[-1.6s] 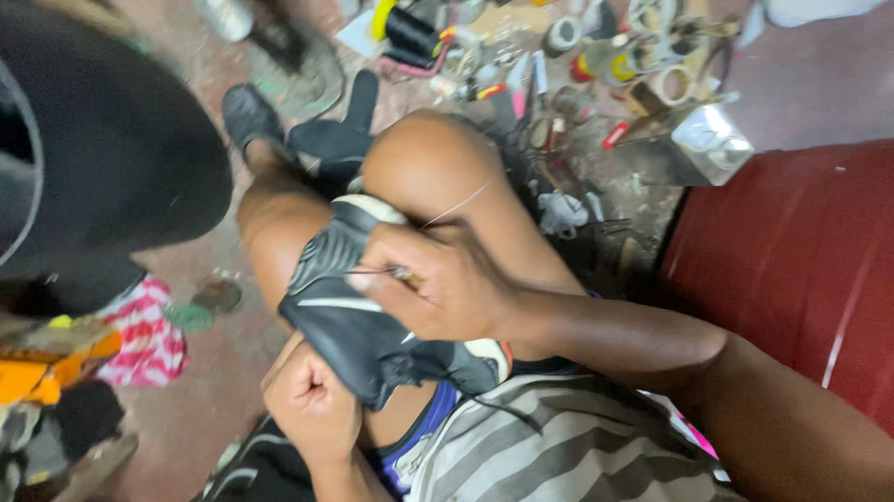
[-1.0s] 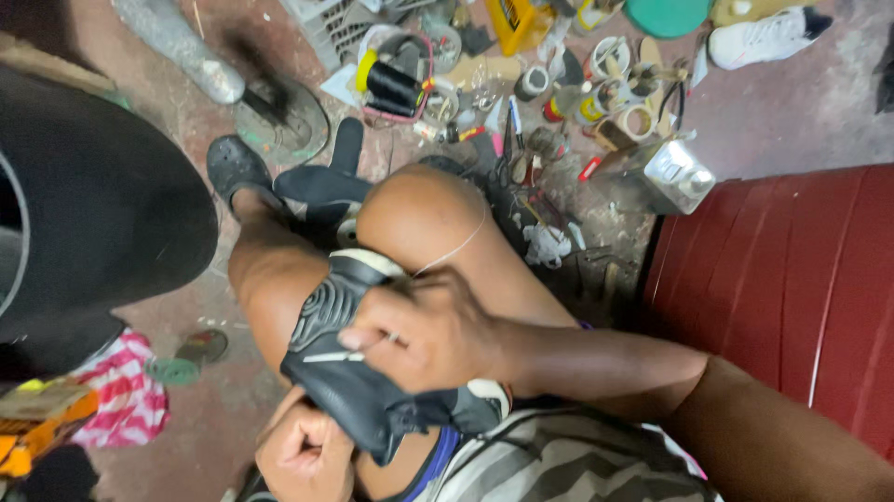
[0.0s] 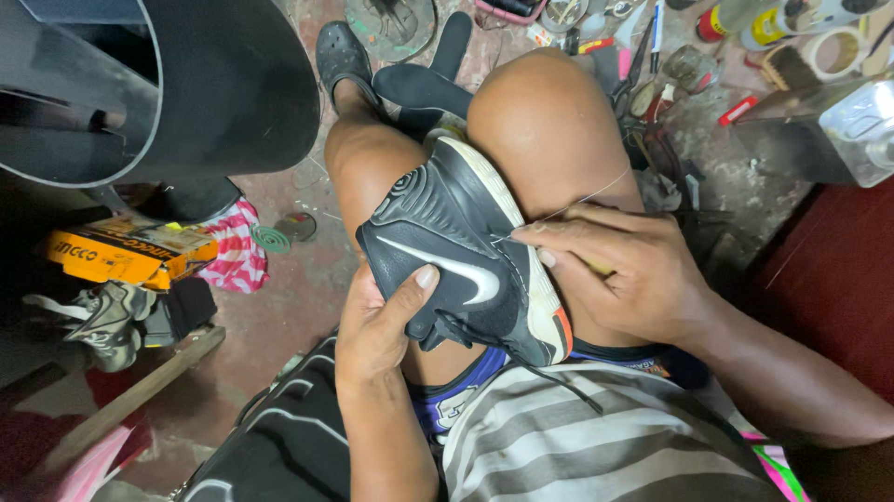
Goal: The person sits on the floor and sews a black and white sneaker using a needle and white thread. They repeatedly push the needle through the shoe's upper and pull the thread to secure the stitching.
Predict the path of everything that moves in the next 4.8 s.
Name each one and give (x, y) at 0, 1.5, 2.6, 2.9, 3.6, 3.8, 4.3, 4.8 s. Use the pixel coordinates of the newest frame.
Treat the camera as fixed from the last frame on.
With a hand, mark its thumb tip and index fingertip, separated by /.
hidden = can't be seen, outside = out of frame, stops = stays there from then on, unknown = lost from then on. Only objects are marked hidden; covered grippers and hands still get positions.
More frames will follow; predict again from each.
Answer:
black and white sneaker: (464, 262) (447, 253) (471, 264) (465, 255) (460, 253) (459, 255) (440, 263) (455, 237)
wooden-handled sewing awl: (576, 254) (504, 231) (551, 236) (506, 230) (494, 231) (537, 217) (629, 216) (585, 227)
white thread: (587, 197) hidden (349, 293) (348, 286) (480, 237) (520, 222) (551, 219) (525, 230)
left hand: (431, 274)/(433, 241) (420, 288)/(408, 293) (442, 278)/(436, 266) (450, 283)/(448, 261) (448, 283)/(447, 265) (451, 284)/(454, 268) (412, 312)/(391, 304) (507, 268)/(495, 248)
right hand: (548, 252)/(525, 233) (489, 233)/(500, 218) (527, 255)/(538, 238) (512, 244)/(538, 226) (506, 246)/(532, 225) (513, 247)/(578, 201) (576, 226)/(639, 211) (536, 243)/(604, 227)

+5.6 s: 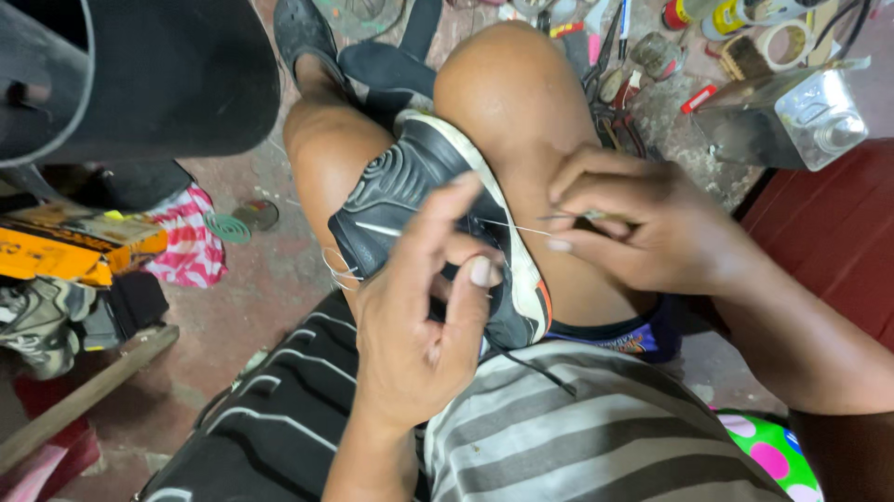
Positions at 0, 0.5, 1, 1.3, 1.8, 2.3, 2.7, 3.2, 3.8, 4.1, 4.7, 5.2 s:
black and white sneaker: (436, 223) (455, 223) (447, 224) (431, 230) (432, 231) (429, 235) (438, 232) (437, 231) (397, 221) (396, 206) (425, 255) (461, 254)
wooden-handled sewing awl: (594, 216) (680, 144) (770, 69) (673, 122) (515, 208) (517, 207) (574, 217) (579, 206) (425, 192) (513, 193) (709, 196) (697, 241)
white thread: (520, 229) (488, 212) (566, 134) (538, 161) (484, 206) (350, 249) (495, 194) (500, 209) (498, 130) (503, 119) (570, 189) (561, 203)
left hand: (473, 257)/(457, 179) (524, 260)/(404, 142) (521, 253)/(416, 138) (498, 252)/(426, 154) (419, 271)/(397, 275) (279, 275)/(263, 281) (418, 265)/(403, 243) (411, 278)/(393, 246) (396, 258)/(390, 248) (383, 261)/(366, 268) (390, 265)/(420, 221) (408, 230)/(436, 203)
right hand: (550, 242)/(561, 225) (536, 190)/(544, 177) (799, 72)/(778, 50) (527, 226)/(507, 189) (465, 265)/(473, 165) (459, 253)/(464, 155) (536, 275)/(516, 124) (526, 218)/(544, 206) (391, 184)/(406, 187) (415, 159)/(426, 164) (732, 158)/(690, 169) (677, 221)/(665, 189)

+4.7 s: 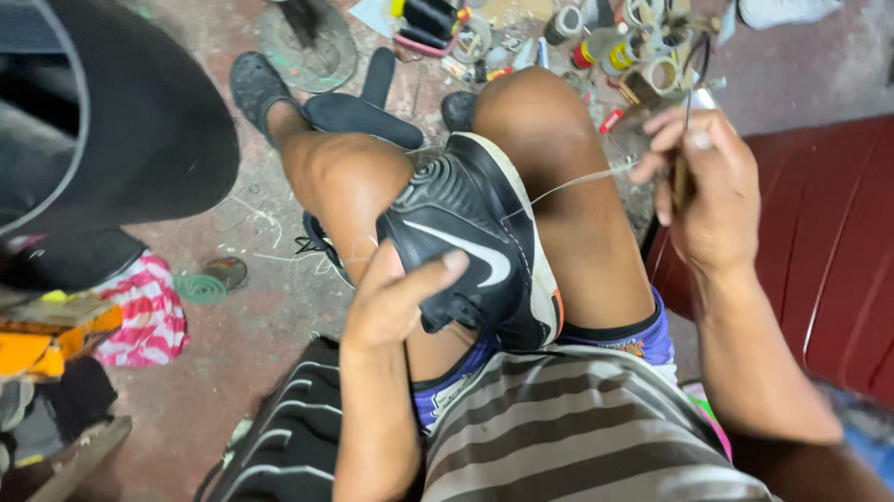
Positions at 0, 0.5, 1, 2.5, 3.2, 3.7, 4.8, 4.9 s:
black and white sneaker: (475, 248) (495, 251) (490, 248) (466, 217) (488, 215) (476, 214) (489, 226) (488, 222)
wooden-handled sewing awl: (683, 167) (675, 207) (600, 227) (506, 193) (558, 177) (545, 184) (505, 191) (503, 187)
white thread: (573, 183) (564, 197) (602, 170) (602, 170) (417, 237) hidden (383, 298) (381, 296)
left hand: (451, 259)/(465, 221) (453, 232)/(466, 209) (460, 251)/(459, 225) (467, 232)/(455, 204) (303, 312)/(280, 317) (447, 278)/(440, 278) (480, 249)/(464, 236) (478, 251)/(463, 242)
right hand: (695, 137)/(665, 151) (656, 194)/(644, 171) (574, 222)/(558, 209) (558, 204)/(548, 196) (536, 189)/(547, 179) (533, 202)/(533, 184) (537, 194)/(509, 182) (526, 198)/(503, 185)

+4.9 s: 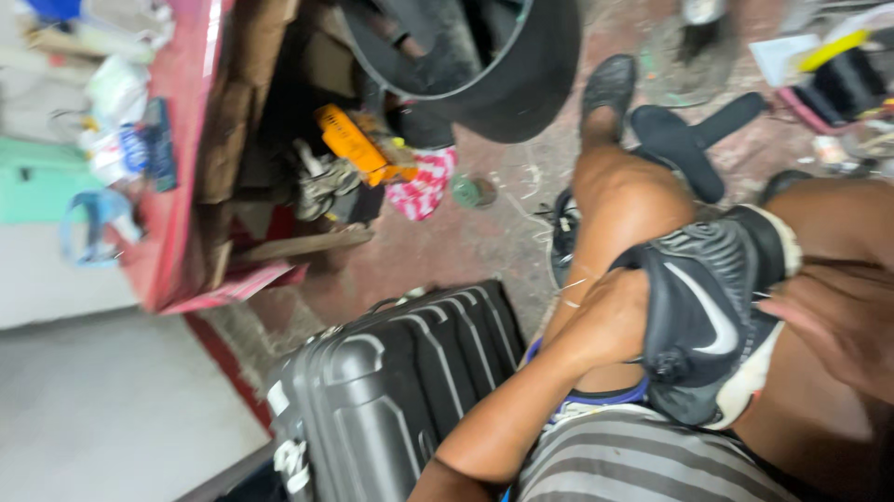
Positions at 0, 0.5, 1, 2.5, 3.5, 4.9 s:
black and white sneaker: (712, 310) (690, 310) (686, 298) (730, 281) (739, 291) (721, 293)
wooden-handled sewing awl: (763, 296) hidden hidden (884, 350) outside hidden
white thread: (574, 290) (572, 289) (571, 287) (788, 307) (802, 343) (571, 275)
left hand: (680, 323)/(673, 307) (678, 317)/(692, 315) (664, 308)/(663, 297) (782, 313)/(785, 295) (728, 312)/(808, 271) (756, 356)/(798, 222)
right hand: (779, 323)/(765, 293) (783, 336)/(804, 316) (768, 308)/(766, 288) (807, 319)/outside (809, 371)/(828, 367) outside

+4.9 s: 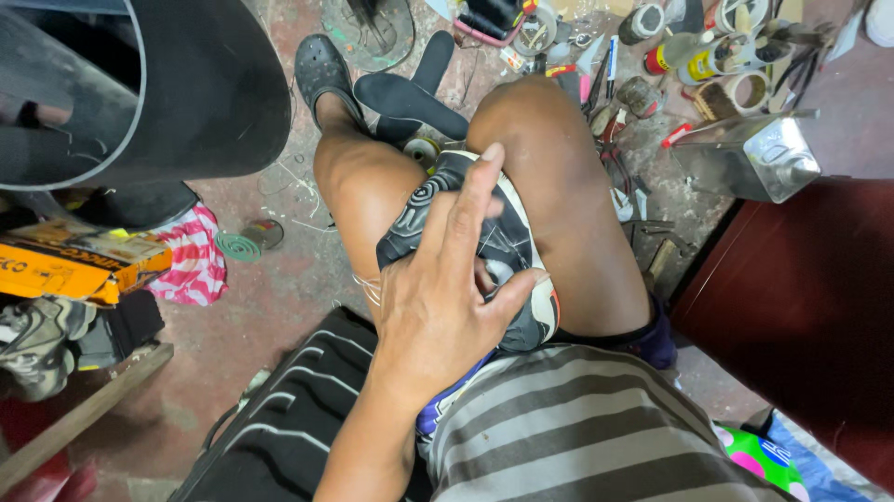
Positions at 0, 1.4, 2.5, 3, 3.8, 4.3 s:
wooden-handled sewing awl: hidden (556, 219) (623, 215) (498, 223) (572, 187) (525, 208)
white thread: (370, 286) (364, 277) (544, 220) (576, 164) (511, 200) (597, 163)
left hand: (536, 283)/(486, 151) (301, 282)/(305, 296) (429, 284)/(430, 276) (433, 281)/(418, 302) (307, 298)/(294, 301) (455, 270)/(435, 294)
right hand: (801, 84)/(798, 56) (492, 263)/(500, 186) (577, 225)/(587, 221) (455, 211)/(481, 221) (557, 157)/(558, 183) (485, 207)/(504, 215)

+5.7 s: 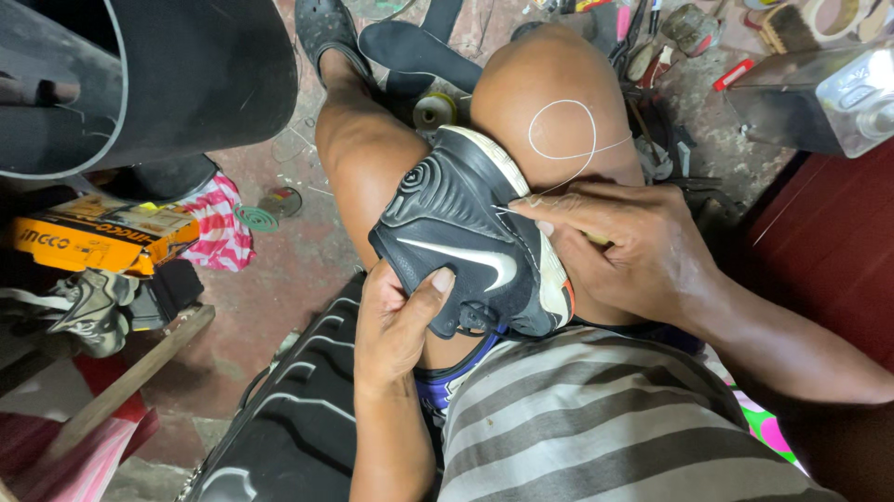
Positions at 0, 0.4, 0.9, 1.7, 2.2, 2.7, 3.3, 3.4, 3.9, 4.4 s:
black and white sneaker: (475, 240) (471, 237) (458, 249) (482, 265) (482, 253) (473, 261) (470, 246) (471, 245) (474, 247) (446, 258)
wooden-handled sewing awl: (576, 229) (527, 215) (546, 210) (574, 202) (564, 209) (504, 224) (540, 201) (547, 197) (581, 175) (627, 197)
white thread: (564, 139) (564, 139) (564, 139) (564, 139) (574, 130) (568, 127) (561, 124) (558, 122) (551, 159) (545, 174)
left hand: (447, 277)/(456, 254) (456, 275)/(469, 265) (453, 271)/(458, 236) (424, 287)/(420, 281) (423, 266)/(445, 259) (457, 271)/(465, 258) (463, 261)/(461, 241) (465, 262)/(462, 242) (460, 273)/(459, 255) (528, 290)/(505, 260)
right hand: (559, 228)/(524, 201) (550, 222)/(526, 204) (517, 205)/(529, 195) (542, 215)/(549, 189) (528, 228)/(542, 207) (525, 232)/(539, 201) (528, 218)/(529, 207) (517, 223)/(532, 210) (545, 215)/(627, 155) (569, 217)/(656, 202)

